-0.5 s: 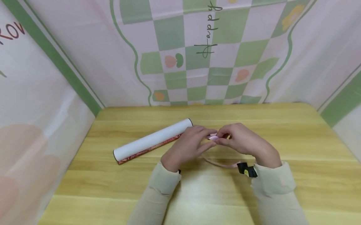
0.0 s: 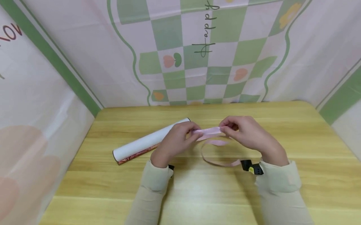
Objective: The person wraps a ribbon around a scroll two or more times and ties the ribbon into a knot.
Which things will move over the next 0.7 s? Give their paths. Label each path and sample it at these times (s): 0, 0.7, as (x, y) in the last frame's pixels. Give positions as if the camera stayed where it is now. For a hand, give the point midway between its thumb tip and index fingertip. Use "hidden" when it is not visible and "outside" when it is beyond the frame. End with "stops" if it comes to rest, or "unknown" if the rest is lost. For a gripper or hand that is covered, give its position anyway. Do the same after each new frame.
pink ribbon: (213, 133) (227, 120)
left hand: (210, 135) (190, 131)
right hand: (228, 130) (245, 118)

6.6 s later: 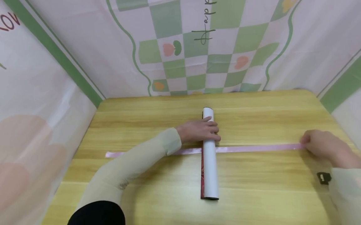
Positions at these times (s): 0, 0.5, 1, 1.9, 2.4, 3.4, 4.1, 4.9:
pink ribbon: hidden hidden (216, 146) (216, 145) (218, 144) (223, 145) (215, 138) (214, 136)
left hand: (219, 137) (214, 136) (163, 153) (174, 131) (246, 115) (261, 128) (192, 95) (172, 90)

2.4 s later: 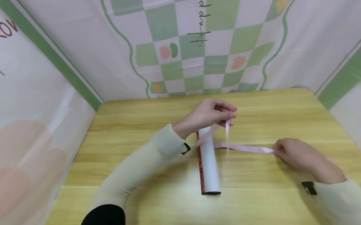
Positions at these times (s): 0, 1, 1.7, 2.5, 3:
pink ribbon: (217, 145) (222, 145) (214, 138) stops
left hand: (243, 115) (259, 128) (189, 97) (169, 92) (174, 95)
right hand: (282, 152) (282, 152) (281, 151) (265, 119) (238, 107)

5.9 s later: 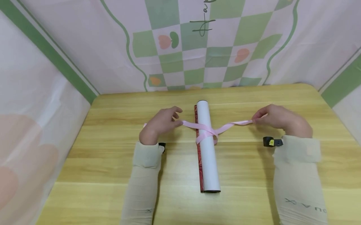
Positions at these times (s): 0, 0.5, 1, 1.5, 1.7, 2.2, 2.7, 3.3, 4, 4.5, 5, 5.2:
left hand: (189, 117) (194, 120) (195, 121) (201, 122) (206, 125) (211, 127) (214, 121) (212, 126) (215, 119) (217, 116) (211, 121) (206, 133)
right hand: (260, 122) (255, 118) (271, 110) (250, 121) (247, 123) (239, 111) (227, 112) (222, 115) (223, 109) (225, 112) (225, 124) (229, 128)

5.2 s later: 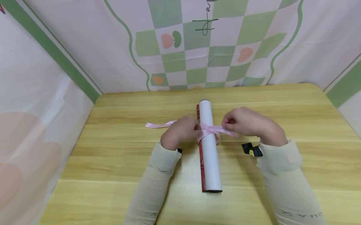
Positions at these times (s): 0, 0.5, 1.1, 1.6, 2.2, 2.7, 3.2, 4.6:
pink ribbon: (209, 131) (209, 133) (207, 132) (206, 130) (205, 132) (204, 130) (206, 129) (205, 138)
left hand: (208, 133) (204, 133) (204, 134) (206, 130) (204, 127) (195, 118) (179, 112) (184, 119)
right hand: (231, 128) (231, 137) (226, 136) (220, 130) (218, 124) (215, 106) (242, 87) (228, 130)

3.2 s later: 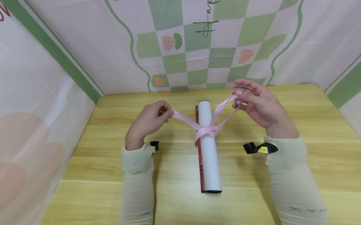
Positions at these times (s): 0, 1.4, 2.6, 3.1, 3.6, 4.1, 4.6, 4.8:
pink ribbon: (207, 130) (205, 138) (206, 132) (207, 135) (208, 136) (208, 138) stops
left hand: (180, 113) (185, 120) (203, 145) (188, 135) (200, 133) (205, 134) (202, 134) (201, 133)
right hand: (243, 88) (229, 131) (219, 131) (230, 133) (227, 138) (227, 142) (229, 144) (229, 144)

